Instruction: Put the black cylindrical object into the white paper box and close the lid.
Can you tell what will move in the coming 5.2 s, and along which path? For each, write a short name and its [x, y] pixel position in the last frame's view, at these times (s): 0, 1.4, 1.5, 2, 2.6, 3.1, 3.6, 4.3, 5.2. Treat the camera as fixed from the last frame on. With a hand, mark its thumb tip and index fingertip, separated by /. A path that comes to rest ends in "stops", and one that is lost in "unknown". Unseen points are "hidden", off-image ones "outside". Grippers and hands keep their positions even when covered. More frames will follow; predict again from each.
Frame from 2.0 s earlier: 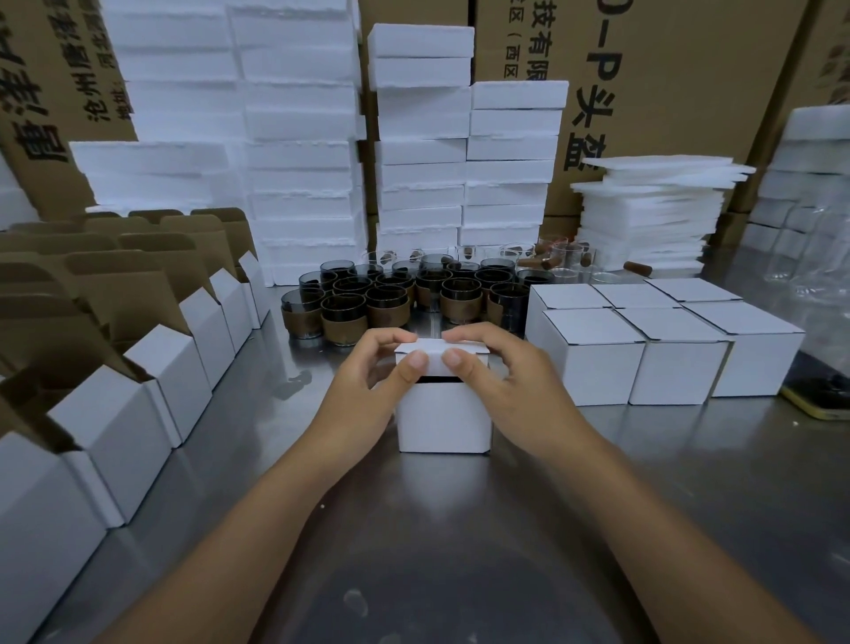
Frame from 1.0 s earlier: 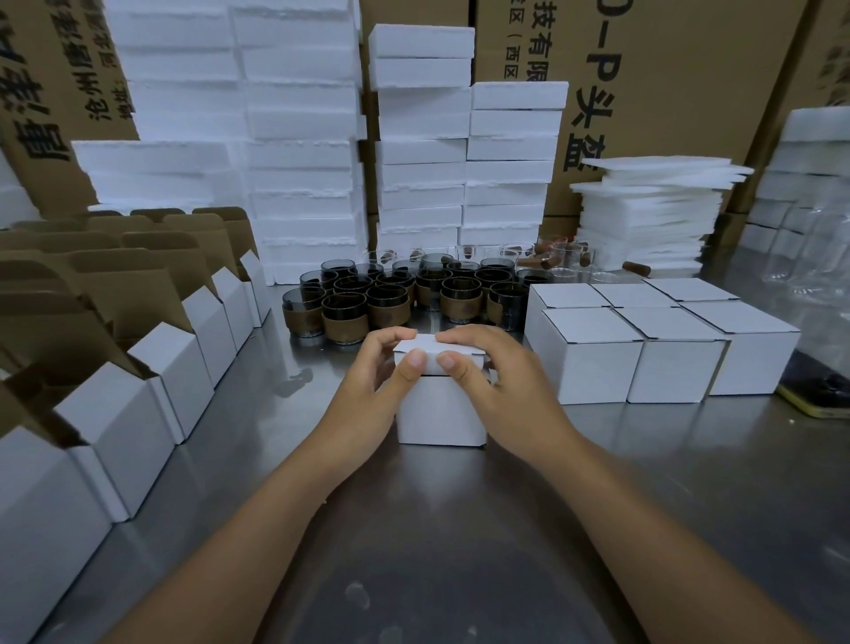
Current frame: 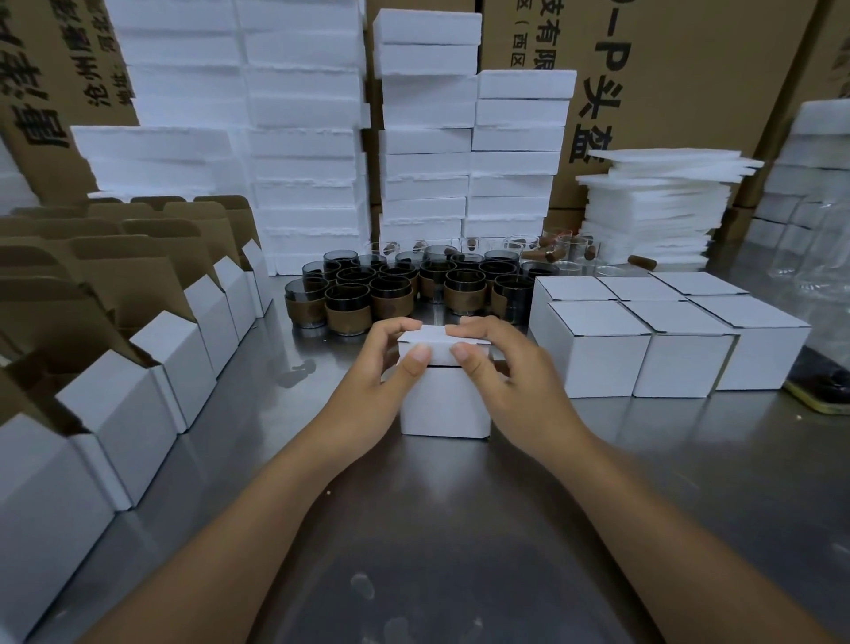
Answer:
white paper box: [445, 386] [443, 383] [443, 383] [444, 384] [443, 384] [444, 383] [445, 382] [438, 376] [595, 249]
left hand: [423, 349]/[427, 327] [431, 351]/[413, 324] [436, 351]/[414, 332] [426, 361]/[419, 339] [436, 339]/[425, 339] [426, 338]/[445, 334] [426, 353]/[445, 332] [421, 334]/[410, 334] [401, 334]/[406, 331]
right hand: [454, 343]/[443, 330] [468, 326]/[449, 319] [465, 332]/[450, 321] [451, 342]/[440, 320] [449, 342]/[431, 331] [460, 335]/[462, 318] [460, 351]/[449, 327] [403, 390]/[450, 321] [562, 242]/[615, 208]

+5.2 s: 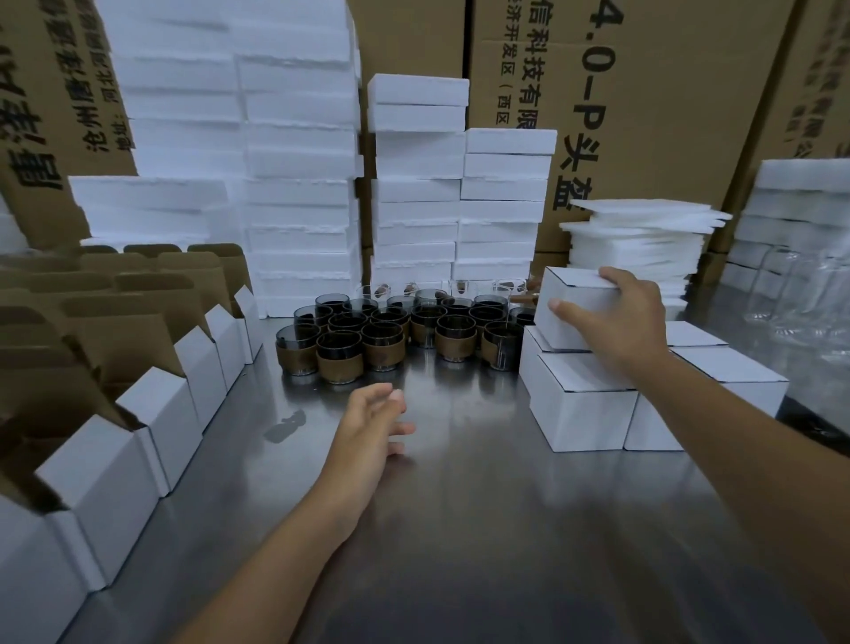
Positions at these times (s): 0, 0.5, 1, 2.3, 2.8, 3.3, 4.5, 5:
white paper box: [29, 578] [29, 578] [29, 578] outside [437, 337] [423, 408] [422, 386] [423, 398]
left hand: [394, 388]/[399, 384] [397, 399]/[404, 391] [377, 419]/[387, 401] [380, 422]/[393, 408] [295, 402]/[304, 383] [395, 395]/[389, 366] [351, 366]/[340, 344] [348, 360]/[341, 369]
right hand: [550, 297]/[598, 263] [530, 278]/[574, 229] outside [22, 500]/[15, 504] [474, 303]/[469, 297] [422, 363]/[463, 328] [426, 433]/[463, 370] [433, 433]/[479, 366]

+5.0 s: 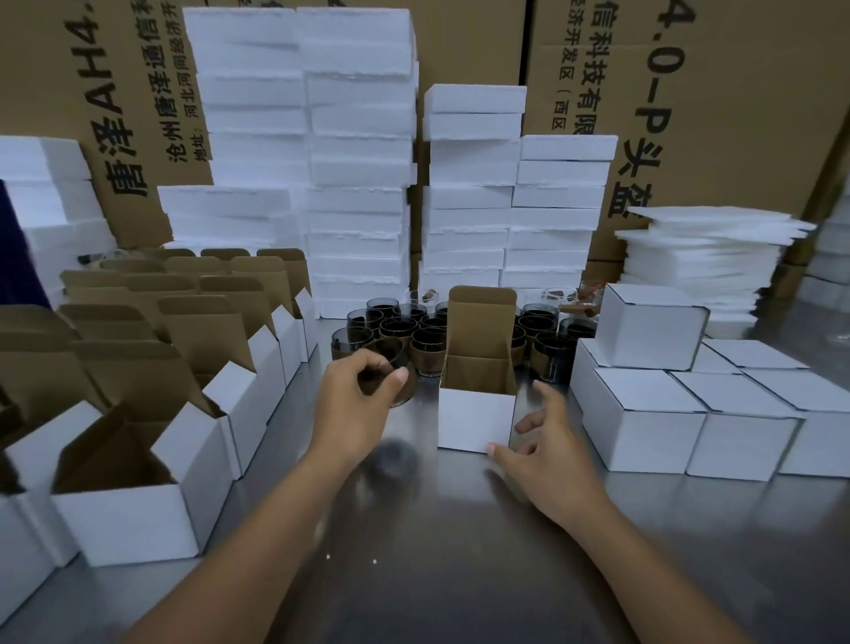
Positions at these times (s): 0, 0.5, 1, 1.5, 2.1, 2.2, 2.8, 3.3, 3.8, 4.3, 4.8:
black glass cup with brown sleeve: [386, 372] [452, 381] [484, 382] [482, 386] [486, 397] [485, 396] [475, 391] [490, 410] [481, 422] [484, 411] [495, 402]
left hand: [403, 365]/[397, 374] [485, 398]/[434, 336] [456, 373]/[460, 343] [454, 378]/[458, 360] [454, 383]/[475, 367] [454, 391]/[465, 365] [443, 380]/[450, 366] [485, 412]/[476, 389] [464, 399]/[472, 419] [467, 405]/[468, 392] [479, 435]/[473, 369]
right hand: [484, 442]/[531, 378] [436, 436]/[497, 344] [471, 409]/[499, 370] [494, 397]/[474, 366] [523, 377]/[478, 358] [518, 384]/[490, 355] [500, 392]/[480, 362] [519, 380]/[476, 394] [493, 380]/[460, 414] [498, 379]/[474, 394] [477, 426]/[488, 371]

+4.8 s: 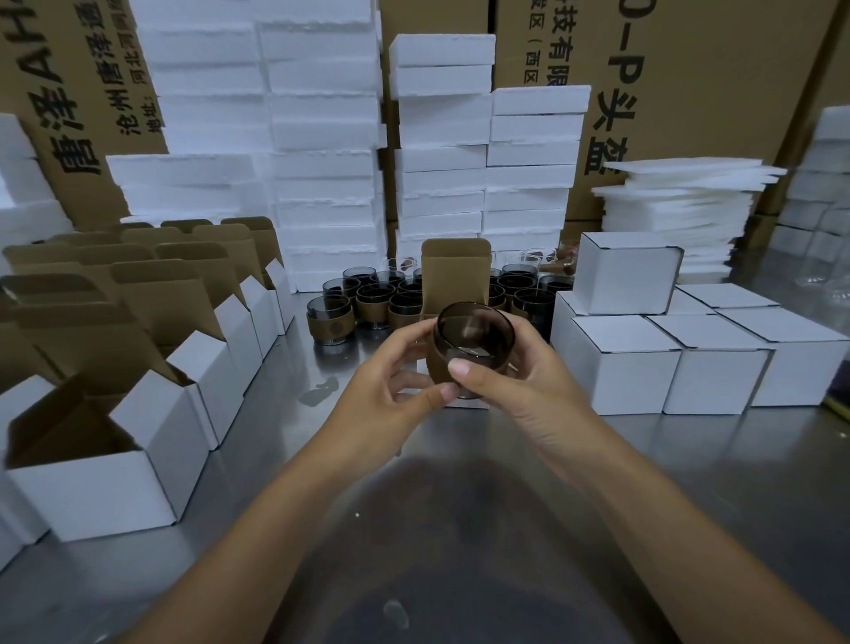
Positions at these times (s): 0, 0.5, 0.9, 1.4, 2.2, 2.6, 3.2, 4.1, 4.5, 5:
white paper box: [454, 359] [454, 359] [455, 361] [460, 373] [481, 401] [478, 398] [475, 401] [474, 399] [472, 398] [460, 401]
black glass cup with brown sleeve: [470, 348] [491, 331] [490, 329] [482, 315] [493, 321] [475, 353] [472, 378] hidden hidden hidden
left hand: [456, 384]/[448, 319] [439, 374]/[432, 322] [439, 380]/[434, 333] [455, 379]/[466, 342] [464, 371]/[460, 332] [450, 369]/[442, 334] [441, 354]/[454, 339] [437, 355]/[469, 354] [457, 371]/[444, 354] [420, 361]/[442, 370]
right hand: [452, 370]/[463, 319] [458, 347]/[492, 298] [454, 343]/[497, 293] [462, 327]/[480, 281] [482, 317]/[492, 285] [450, 362]/[464, 362] [468, 353]/[455, 373] [485, 355]/[498, 306] [484, 350]/[488, 333] [476, 343]/[483, 347]

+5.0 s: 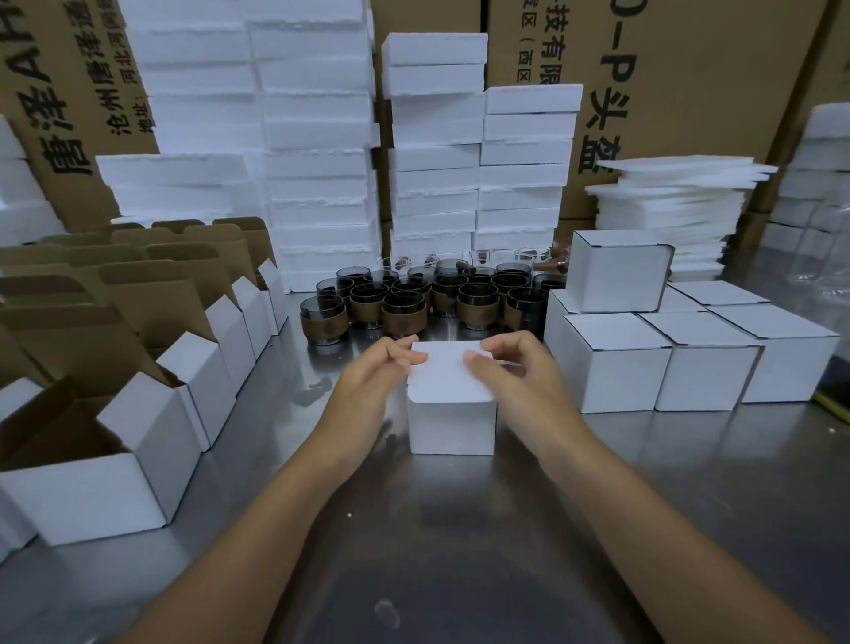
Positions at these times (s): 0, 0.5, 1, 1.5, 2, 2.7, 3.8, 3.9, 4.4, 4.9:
left hand: [412, 360]/[434, 368] [434, 369]/[434, 366] [444, 363]/[436, 348] [440, 366]/[437, 348] [436, 363]/[434, 348] [430, 366]/[428, 353] [424, 365]/[435, 350] [424, 366]/[435, 351] [422, 359]/[435, 348] [425, 353]/[439, 348]
right hand: [468, 342]/[475, 346] [455, 369]/[453, 336] [466, 355]/[465, 346] [460, 362]/[468, 349] [461, 361]/[469, 351] [457, 365]/[467, 350] [463, 359]/[462, 363] [461, 361]/[463, 361] [452, 363]/[457, 356] [447, 355]/[444, 350]

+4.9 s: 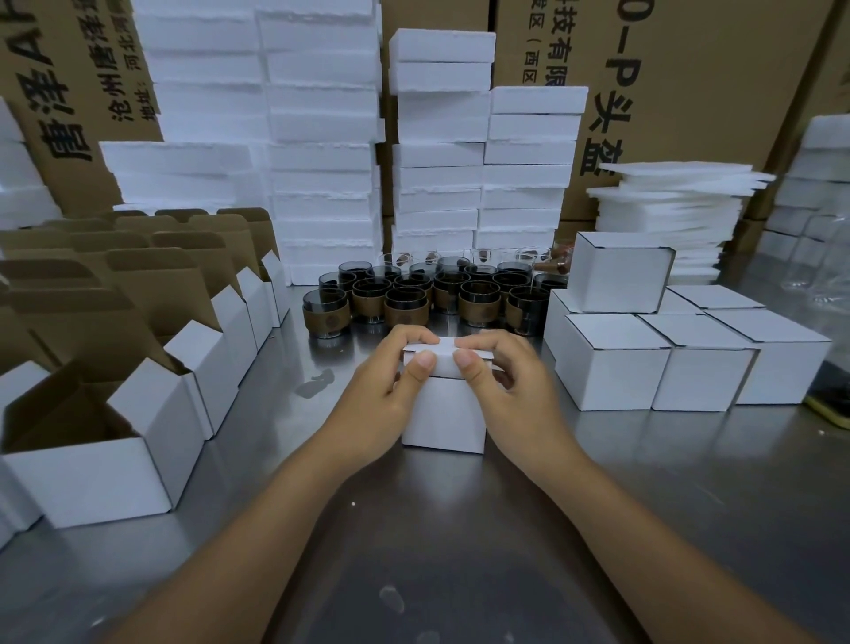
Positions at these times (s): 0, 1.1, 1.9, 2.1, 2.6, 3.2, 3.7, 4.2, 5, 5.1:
white paper box: [445, 397] [446, 392] [447, 392] [449, 392] [449, 391] [450, 392] [449, 388] [444, 381] [751, 157] [774, 172]
left hand: [432, 347]/[446, 342] [422, 341]/[427, 317] [421, 340]/[423, 314] [426, 342]/[421, 313] [431, 348]/[421, 315] [432, 365]/[423, 321] [427, 364]/[419, 332] [425, 354]/[413, 332] [397, 347]/[403, 338] [403, 348]/[407, 339]
right hand: [453, 349]/[450, 344] [458, 348]/[460, 343] [466, 345]/[458, 338] [463, 352]/[459, 342] [461, 357]/[459, 348] [462, 359]/[468, 320] [460, 354]/[483, 316] [405, 404]/[461, 332] [709, 175]/[816, 105] [729, 183]/[835, 120]

